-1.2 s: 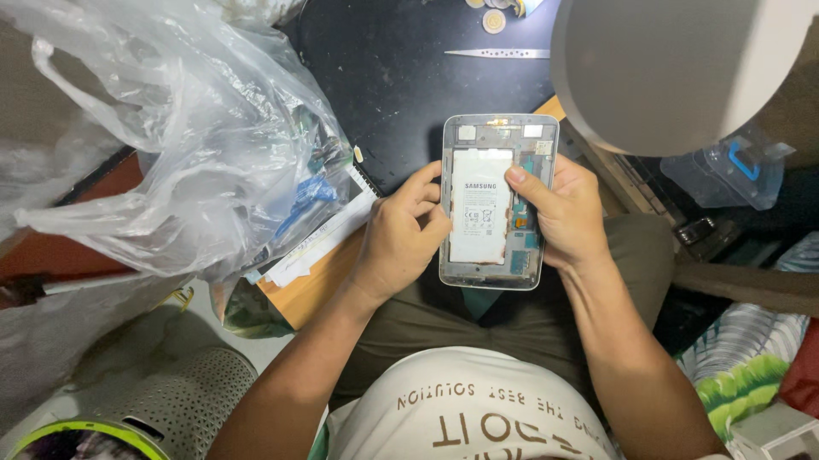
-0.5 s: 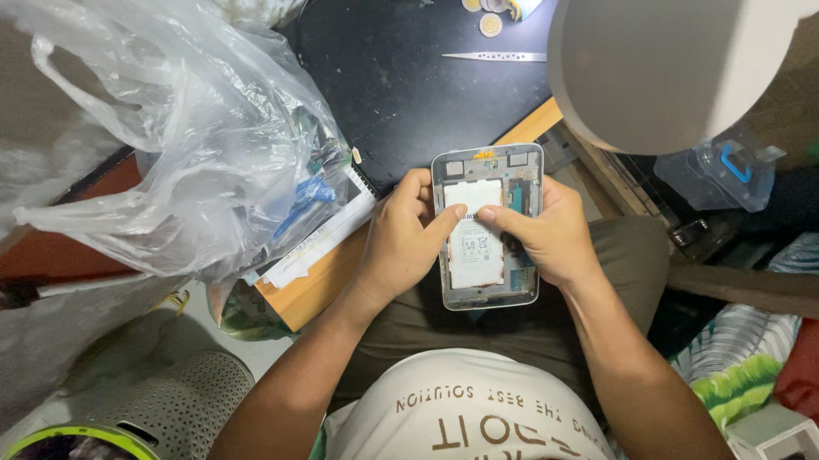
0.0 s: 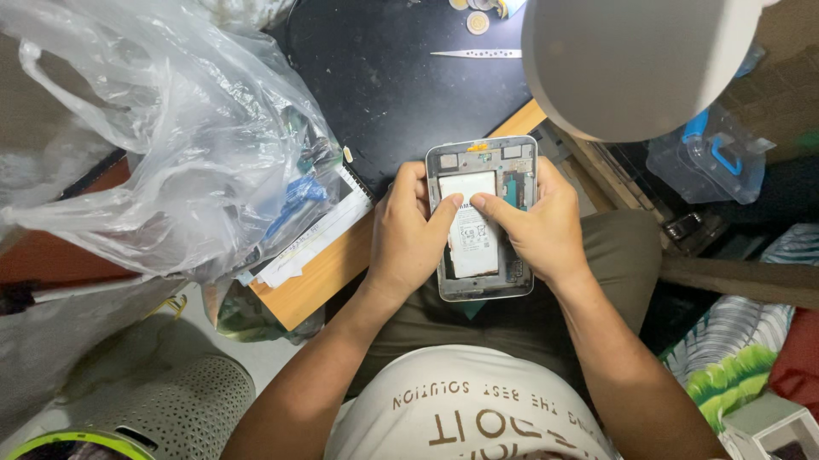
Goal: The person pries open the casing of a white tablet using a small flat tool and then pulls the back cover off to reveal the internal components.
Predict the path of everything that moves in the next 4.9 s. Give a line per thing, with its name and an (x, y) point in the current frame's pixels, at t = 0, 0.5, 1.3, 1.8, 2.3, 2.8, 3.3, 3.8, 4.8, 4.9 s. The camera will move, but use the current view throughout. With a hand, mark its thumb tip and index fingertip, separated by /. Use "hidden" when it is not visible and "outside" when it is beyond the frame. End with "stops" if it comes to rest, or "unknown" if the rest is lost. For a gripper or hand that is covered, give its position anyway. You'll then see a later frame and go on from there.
white tablet frame: (484, 218) (481, 193) (444, 171) (442, 180) (437, 179) (440, 180) (424, 184) (381, 96) (372, 67) (372, 67)
white Samsung battery: (470, 225) (466, 198) (456, 165) (460, 172) (470, 191) (481, 196) (502, 185) (559, 208) (520, 213) (515, 230)
left hand: (459, 196)/(440, 179) (428, 154)/(450, 140) (464, 171)/(460, 123) (412, 162)/(445, 147) (423, 162)/(437, 149) (425, 164)/(426, 137) (401, 158)/(410, 141) (334, 62)/(345, 55) (490, 240)/(493, 241) (486, 250)/(489, 252)
right hand: (478, 197)/(490, 168) (482, 162)/(476, 144) (487, 157)/(470, 146) (428, 188)/(471, 122) (450, 146)/(457, 137) (456, 128)/(449, 138) (505, 110)/(502, 104) (590, 146)/(578, 147) (565, 168)/(554, 167) (558, 196)/(550, 186)

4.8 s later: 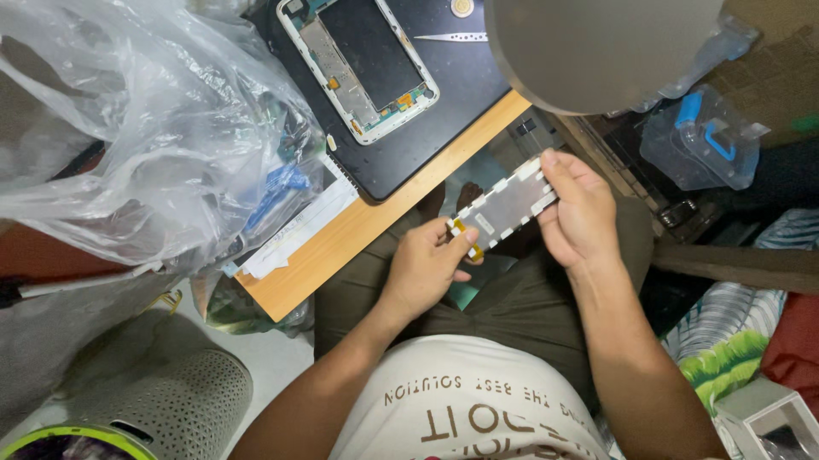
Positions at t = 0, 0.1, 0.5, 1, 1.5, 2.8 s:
white Samsung battery: (505, 207) (502, 224) (517, 225) (495, 152) hidden hidden
left hand: (476, 234)/(480, 235) (473, 244)/(477, 247) (483, 257)/(466, 245) (456, 285)/(449, 256) (470, 225)/(471, 236) (402, 242)/(395, 214)
right hand: (550, 160)/(539, 160) (544, 189)/(537, 179) (548, 210)/(551, 193) (517, 145)/(519, 138) (514, 147)/(515, 163) (396, 137)/(387, 102)

